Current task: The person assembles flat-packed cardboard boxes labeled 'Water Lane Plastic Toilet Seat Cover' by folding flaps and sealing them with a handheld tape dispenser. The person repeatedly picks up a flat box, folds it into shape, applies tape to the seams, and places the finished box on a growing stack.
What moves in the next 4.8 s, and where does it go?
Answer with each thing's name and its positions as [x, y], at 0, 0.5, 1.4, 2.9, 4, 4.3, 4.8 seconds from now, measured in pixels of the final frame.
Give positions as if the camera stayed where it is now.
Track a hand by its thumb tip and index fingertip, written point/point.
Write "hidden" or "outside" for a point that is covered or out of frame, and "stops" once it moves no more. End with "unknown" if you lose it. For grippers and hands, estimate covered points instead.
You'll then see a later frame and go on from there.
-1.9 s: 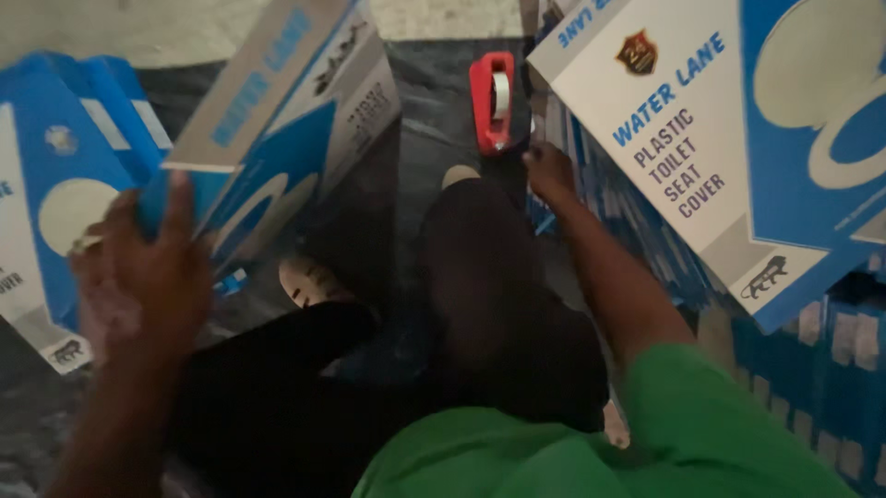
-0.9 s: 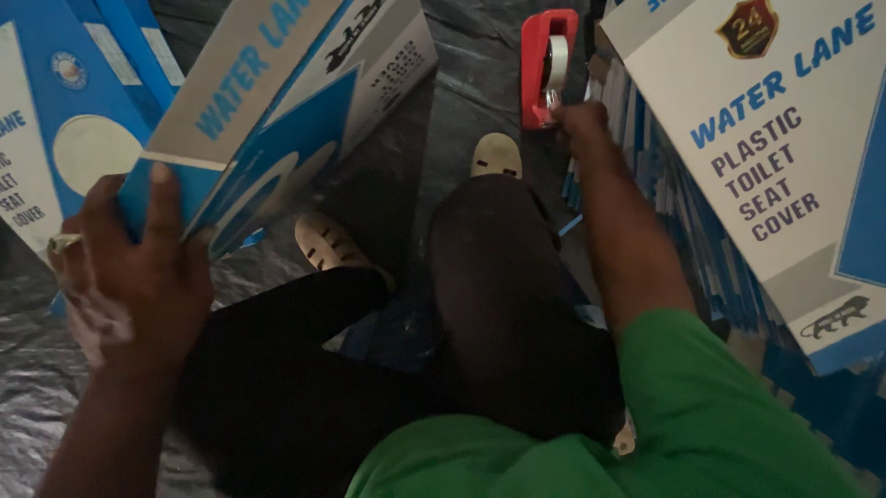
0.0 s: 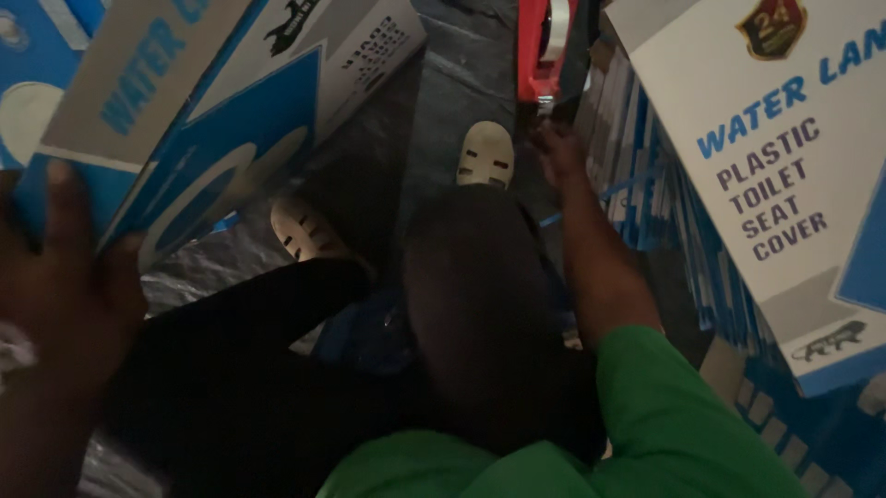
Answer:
blue and white toilet seat cover box: [215, 118] [265, 120] [186, 179] [184, 175] [172, 174] [131, 187] [123, 196]
strip of clear tape: [545, 111] [493, 111] [122, 116] [214, 155] [98, 169] [153, 145] [143, 182]
left hand: [117, 242]/[69, 189] [188, 214]/[159, 134] [183, 216]/[156, 155] [194, 232]/[165, 178] [174, 215]/[168, 198] [159, 246]/[144, 193] [128, 238]/[125, 198]
right hand: [547, 127]/[544, 123] [558, 178]/[545, 178] [111, 114]/[125, 111] [220, 143]/[224, 152] [119, 176]/[74, 153] [206, 142]/[141, 137] [230, 165]/[157, 166]

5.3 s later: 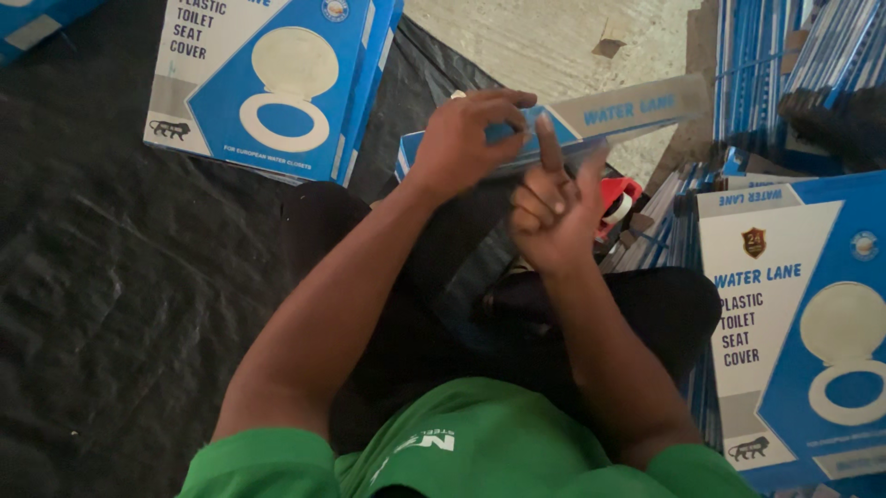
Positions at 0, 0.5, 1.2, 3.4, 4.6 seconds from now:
blue and white toilet seat cover box: [556, 130] [559, 131] [564, 129] [536, 154] [526, 170]
strip of clear tape: [537, 127] [540, 159] [541, 182] [567, 173] [527, 102]
left hand: [523, 136]/[519, 127] [525, 142]/[526, 130] [522, 173]/[535, 137] [517, 182]/[532, 151] [532, 56]/[540, 92]
right hand: [610, 148]/[542, 122] [571, 176]/[549, 180] [562, 198]/[561, 200] [587, 170]/[579, 170] [522, 130]/[539, 92]

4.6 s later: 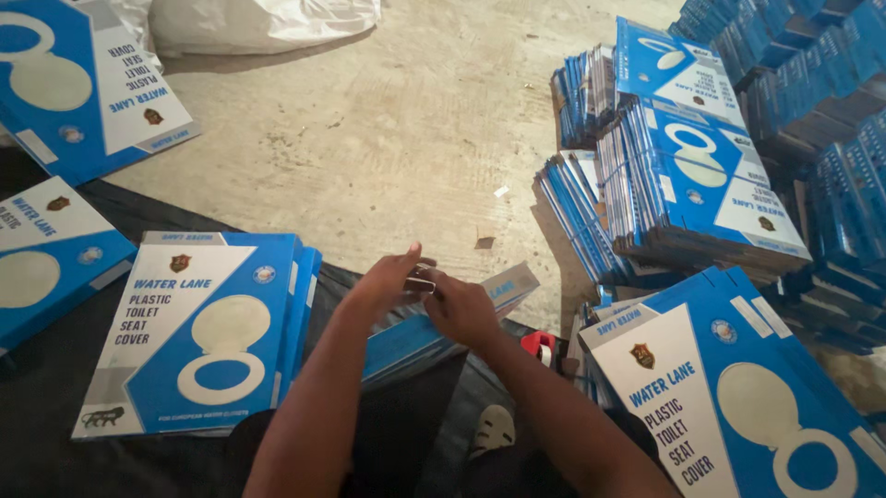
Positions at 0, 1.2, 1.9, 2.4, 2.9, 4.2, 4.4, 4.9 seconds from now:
left hand: [414, 249]/[431, 268] [418, 265]/[423, 276] [403, 265]/[409, 272] [407, 265]/[405, 268] [405, 264]/[398, 263] [412, 263]/[415, 269] [410, 260]/[411, 259] [406, 258]/[400, 256]
right hand: [424, 298]/[426, 270] [425, 306]/[419, 282] [419, 301]/[416, 279] [417, 302]/[413, 279] [418, 299]/[411, 271] [416, 318]/[414, 288] [419, 318]/[419, 287] [427, 288]/[429, 279]

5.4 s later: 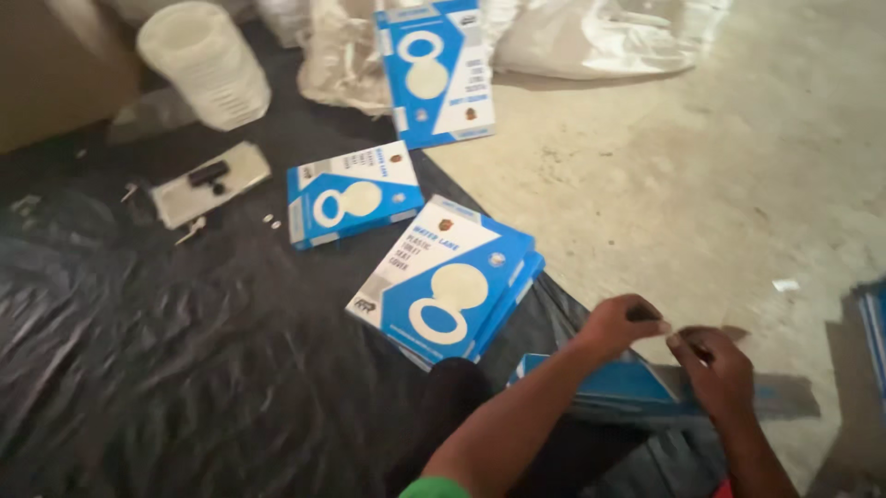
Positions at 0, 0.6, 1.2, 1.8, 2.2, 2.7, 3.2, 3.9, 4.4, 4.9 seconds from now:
blue and white toilet seat cover box: [662, 393] [662, 393] [662, 393] [662, 393] [672, 353] stops
strip of clear tape: [669, 333] [666, 328] [653, 335] [651, 326] [698, 352] hidden hidden hidden hidden hidden
left hand: [665, 331]/[654, 323] [669, 321]/[653, 296] [647, 321]/[637, 304] [646, 316]/[632, 300] [678, 364]/[669, 323] [667, 368]/[673, 331] [669, 371]/[678, 335] [674, 368]/[679, 342] [678, 368]/[704, 333] [673, 363]/[699, 346]
right hand: [674, 343]/[682, 341] [679, 342]/[687, 340] [661, 340]/[674, 346] [661, 333]/[669, 333] [718, 335]/[714, 344] [838, 399]/[827, 403] [732, 362]/[729, 372] [737, 356]/[730, 367] [720, 368]/[724, 381] [693, 377]/[690, 387]

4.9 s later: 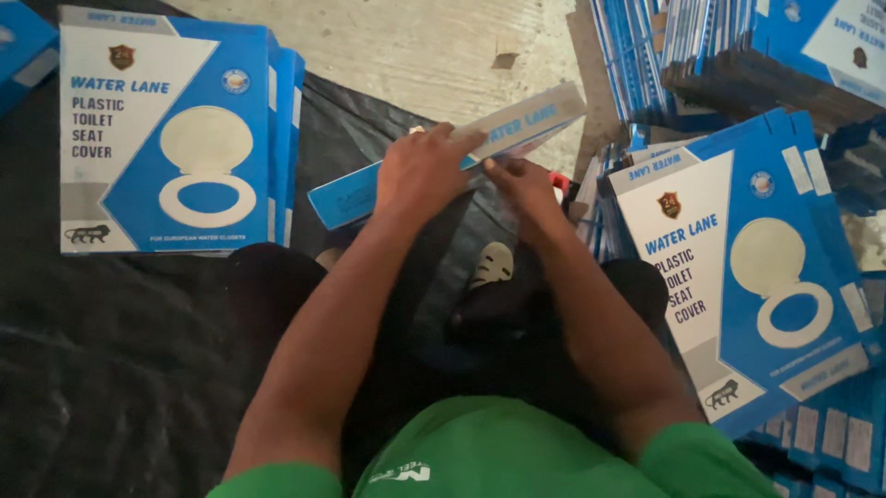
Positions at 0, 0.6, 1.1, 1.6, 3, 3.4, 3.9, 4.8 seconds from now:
blue and white toilet seat cover box: [454, 159] [462, 158] [441, 175] [454, 169] [442, 156] [450, 157] [449, 158] [425, 151]
left hand: [464, 167]/[481, 135] [475, 172]/[488, 130] [462, 182]/[468, 145] [441, 198]/[430, 144] [392, 216]/[402, 186] [410, 216]/[414, 187] [408, 216]/[421, 187] [382, 216]/[394, 181]
right hand: [488, 164]/[488, 173] [474, 194]/[486, 190] [513, 150]/[549, 130] [497, 121]/[507, 117] [532, 227]/[534, 226] [523, 218]/[532, 213] [513, 220]/[514, 220] [508, 234]/[509, 237]

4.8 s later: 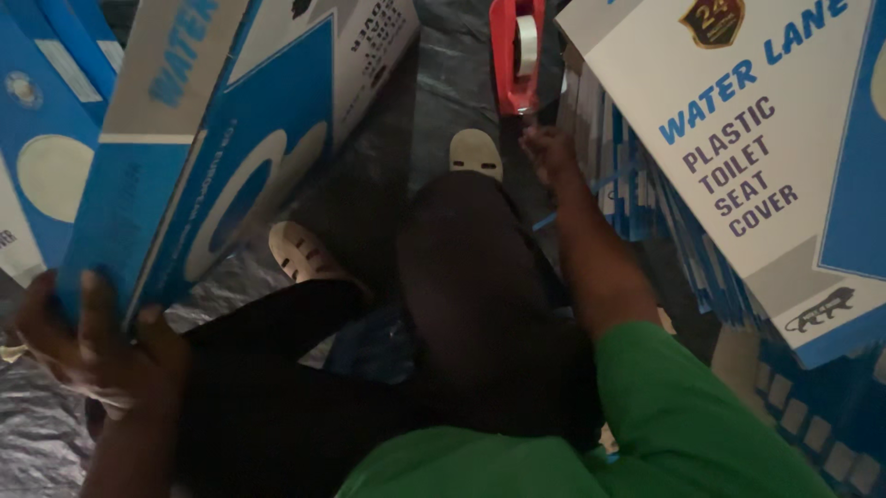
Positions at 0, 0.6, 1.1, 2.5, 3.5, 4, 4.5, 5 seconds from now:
blue and white toilet seat cover box: [228, 145] [217, 121] [182, 163] [200, 138] [175, 152] [180, 136] [212, 132] [92, 167]
strip of clear tape: [530, 119] [491, 119] [392, 120] [268, 188] hidden hidden hidden hidden
left hand: [143, 312]/[98, 283] [136, 281]/[89, 257] [205, 259]/[123, 267] [189, 281]/[151, 262] [202, 253]/[130, 260] [201, 249]/[109, 238] [217, 246]/[124, 221] [85, 256]/[29, 263]
right hand: [529, 126]/[532, 128] [531, 127]/[521, 125] [398, 95]/[396, 114] [266, 202]/[292, 184] [146, 216]/[151, 187] [164, 238]/[115, 204] [249, 220]/[133, 153] [474, 111]/[508, 25]

